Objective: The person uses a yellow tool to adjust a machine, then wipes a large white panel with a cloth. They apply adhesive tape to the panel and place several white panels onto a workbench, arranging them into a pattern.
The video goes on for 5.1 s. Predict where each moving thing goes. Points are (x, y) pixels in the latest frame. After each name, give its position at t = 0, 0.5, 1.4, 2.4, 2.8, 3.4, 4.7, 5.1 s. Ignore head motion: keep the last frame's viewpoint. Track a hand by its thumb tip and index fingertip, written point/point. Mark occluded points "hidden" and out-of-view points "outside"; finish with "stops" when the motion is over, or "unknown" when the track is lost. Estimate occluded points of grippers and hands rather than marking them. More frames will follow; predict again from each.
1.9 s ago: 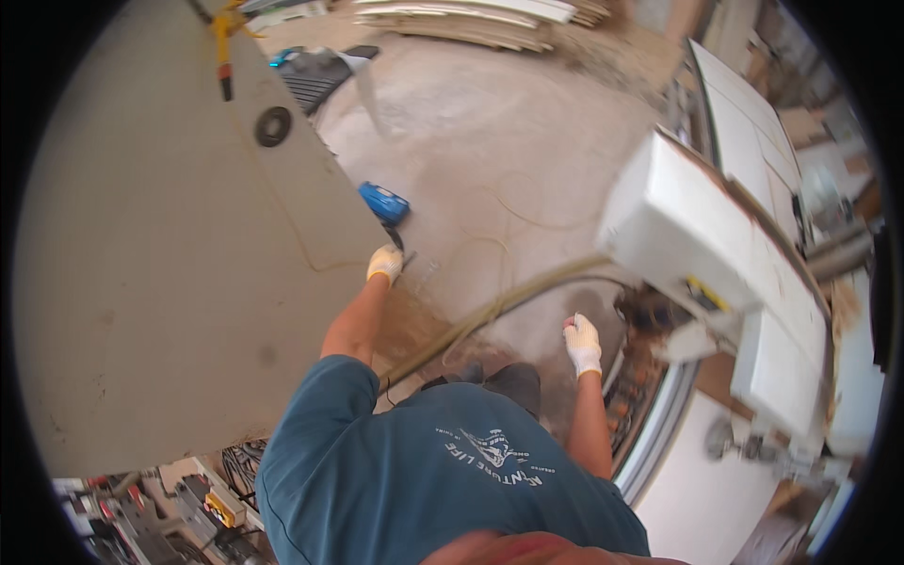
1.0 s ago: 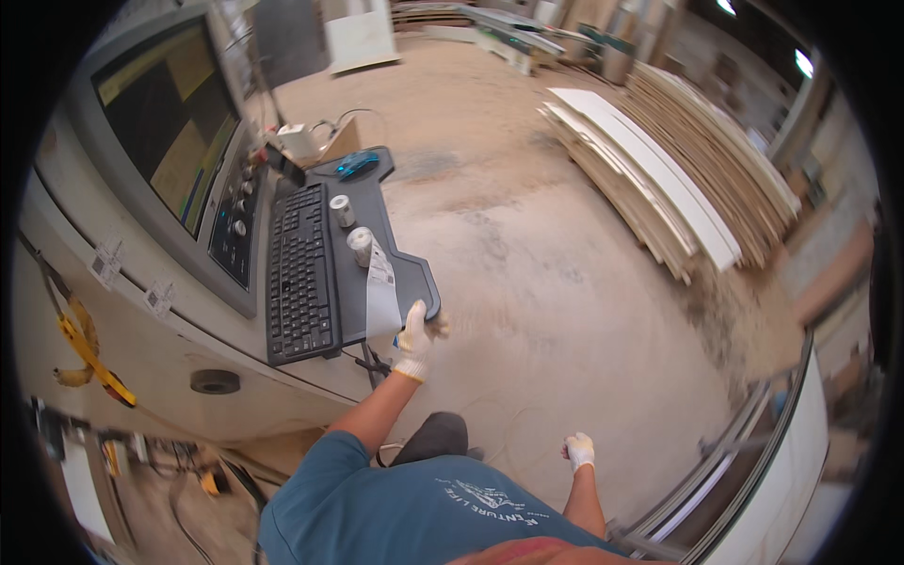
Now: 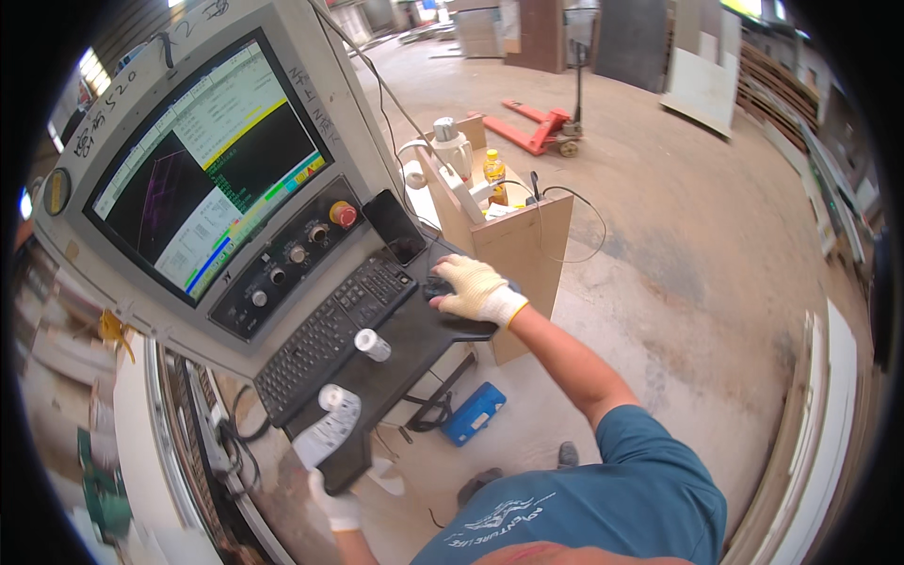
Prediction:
blue and black computer mouse: (438, 287) (438, 289) (434, 290) (436, 292) (437, 288) (442, 286) (457, 294) (457, 294)
left hand: (313, 472)/(323, 454) (305, 460)/(300, 466) (304, 456)/(306, 462) (304, 454)/(305, 460) (303, 455)/(306, 462) (301, 455)/(302, 462) (172, 339)/(170, 340) (155, 303)/(163, 299)
right hand: (437, 301)/(438, 272) (440, 305)/(429, 283) (439, 302)/(426, 283) (441, 304)/(428, 285) (441, 299)/(424, 273) (444, 300)/(433, 281) (603, 359)/(605, 351) (580, 413)/(580, 408)

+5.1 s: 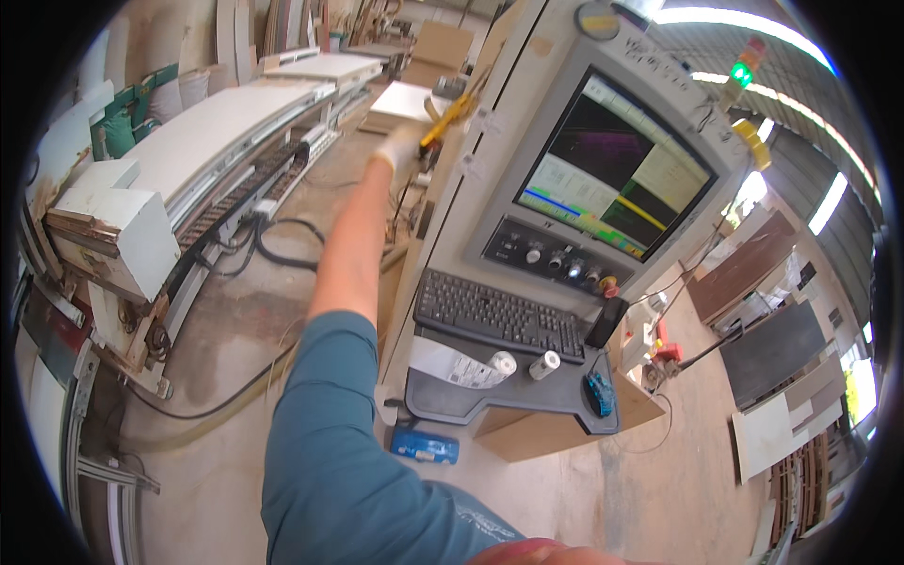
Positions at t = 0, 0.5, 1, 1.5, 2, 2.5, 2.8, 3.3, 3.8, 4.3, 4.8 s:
yellow air blow gun with hose: (446, 120) outside (215, 505) hidden (115, 546) (60, 445) hidden hidden hidden hidden hidden
left hand: (436, 128)/(437, 133) (340, 27)/(342, 51) (280, 513)/(295, 527) outside outside unknown
right hand: (517, 526)/(517, 523) (483, 519)/(480, 512) (339, 518)/(322, 490) outside/(286, 559) (124, 551)/(122, 537) (72, 445)/(73, 446) (64, 468)/(64, 468) unknown

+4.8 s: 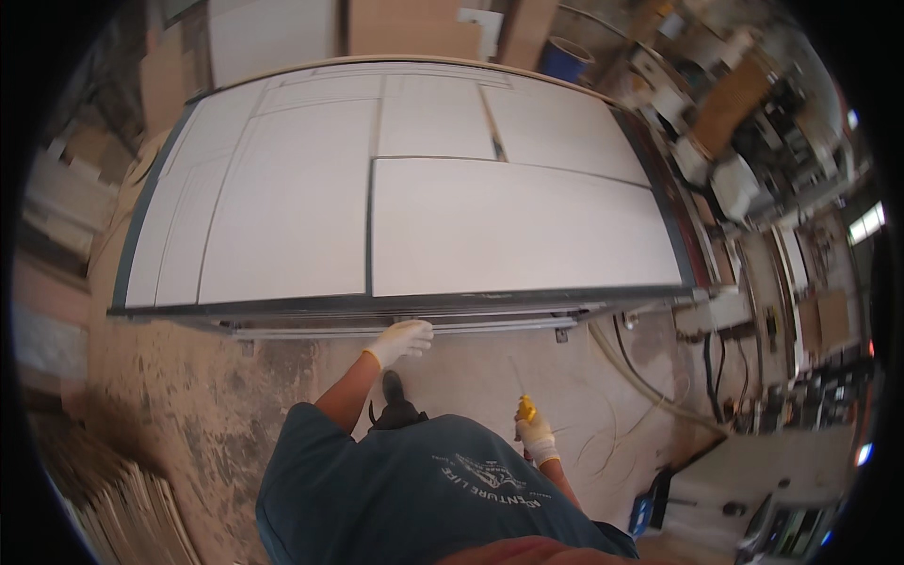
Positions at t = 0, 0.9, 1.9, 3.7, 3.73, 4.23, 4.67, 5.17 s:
yellow air blow gun with hose: (527, 410) (637, 514) (747, 494) (815, 475) (815, 475) (815, 475) hidden hidden
white label roll with trailing strip: (753, 532) (753, 532) (753, 532) (751, 530) (750, 528) (696, 530) (685, 490) (675, 436)
left hand: (422, 326)/(429, 329) (638, 529)/(628, 524) (745, 493)/(746, 487) (775, 503)/(776, 495) (763, 508)/(761, 502) (691, 530)/(687, 515) (681, 496)/(682, 492) (678, 442)/(673, 427)
right hand: (517, 420)/(516, 417) (629, 520)/(632, 521) (732, 536)/(737, 532) (747, 529)/(756, 522) (746, 529)/(756, 520) (696, 532)/(705, 525) (684, 491)/(675, 489) (676, 440)/(670, 423)

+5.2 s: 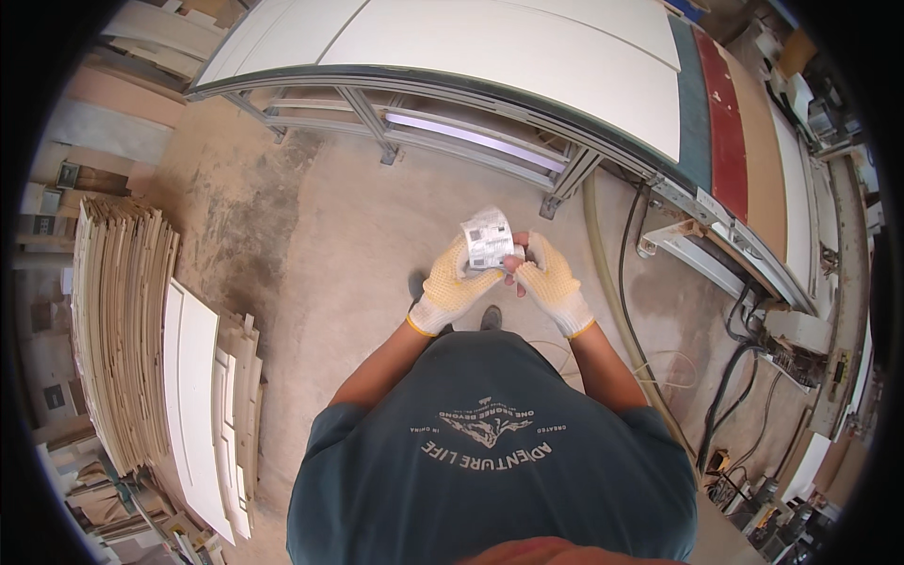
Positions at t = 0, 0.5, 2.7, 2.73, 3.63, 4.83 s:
white label roll with trailing strip: (487, 246) (433, 71) (437, 10) (438, 9) outside outside
small white printed label: hidden hidden hidden hidden outside (552, 2)
left hand: (496, 270)/(491, 230) (449, 104)/(455, 94) (429, 30)/(433, 22) (430, 30)/(434, 22) outside (490, 6)/(500, 15)
right hand: (502, 272)/(508, 239) (464, 122)/(469, 96) outside outside outside (561, 5)/(563, 6)

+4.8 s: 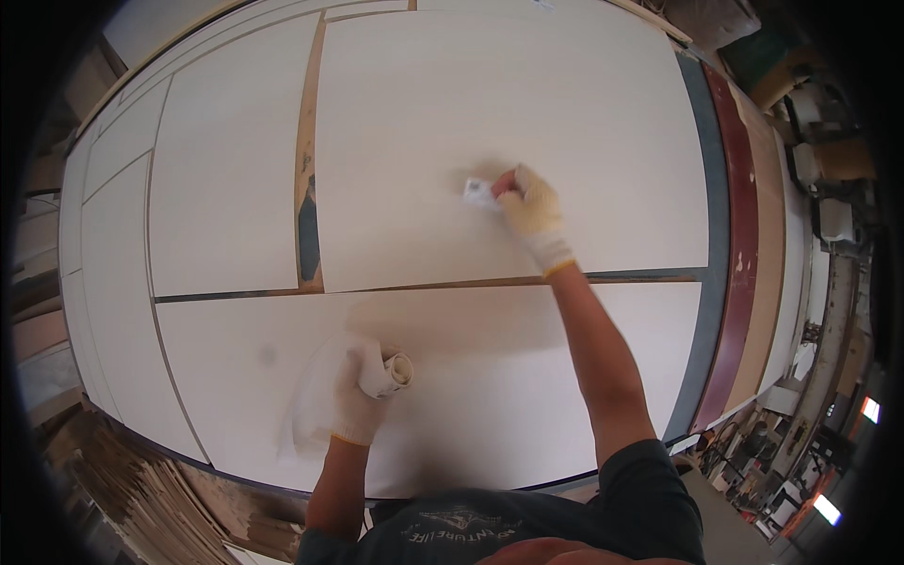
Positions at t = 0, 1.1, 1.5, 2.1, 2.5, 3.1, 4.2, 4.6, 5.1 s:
white label roll with trailing strip: (388, 373) (373, 505) (267, 535) (189, 510) (179, 487) (54, 369) (130, 272) (129, 221) (110, 211)
small white printed label: (480, 194) (510, 166) stops
small white printed label: hidden (380, 544) (443, 436) (439, 433) (439, 433) (439, 433) hidden hidden hidden
small white printed label: hidden hidden hidden hidden (172, 513) (191, 288) (196, 190) stops
small white printed label: hidden hidden hidden hidden hidden hidden (102, 285) (111, 208) (196, 57)
left hand: (365, 360)/(391, 346) (386, 502)/(368, 493) (245, 537)/(254, 521) (174, 512)/(178, 495) (164, 457)/(173, 451) (47, 374)/(49, 360) (131, 256)/(142, 253) (116, 220)/(128, 210) (112, 217)/(110, 206)
right hand: (504, 201)/(507, 198) (400, 489)/(397, 485) (432, 408)/(451, 382) (202, 533)/(190, 525) (184, 511)/(178, 511) (200, 283)/(204, 277) (124, 269)/(122, 259) (150, 191)/(150, 189) (233, 33)/(241, 27)

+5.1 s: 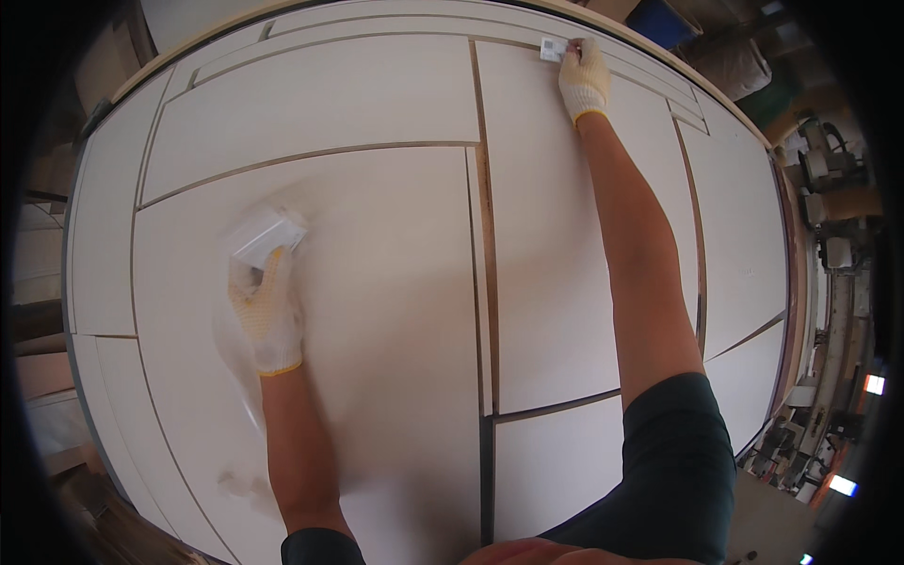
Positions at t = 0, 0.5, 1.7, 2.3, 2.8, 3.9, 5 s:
white label roll with trailing strip: (268, 237) (255, 252) (286, 256) (276, 257) (275, 254) (280, 255) (305, 246)
small white printed label: (552, 49) hidden hidden (534, 25) stops
small white printed label: hidden hidden (282, 267) (267, 279) (533, 32) (513, 40) hidden
left hand: (279, 251)/(268, 226) (246, 273)/(232, 238) (271, 243)/(285, 226) (255, 255)/(282, 235) (225, 256)/(251, 228) (225, 257)/(261, 224) (310, 225)/(327, 219)
right hand: (570, 47)/(572, 46) (548, 11)/(557, 11) (305, 255)/(289, 236) (284, 283)/(284, 277) (543, 29)/(546, 30) (502, 42)/(519, 32) (328, 255)/(301, 235)

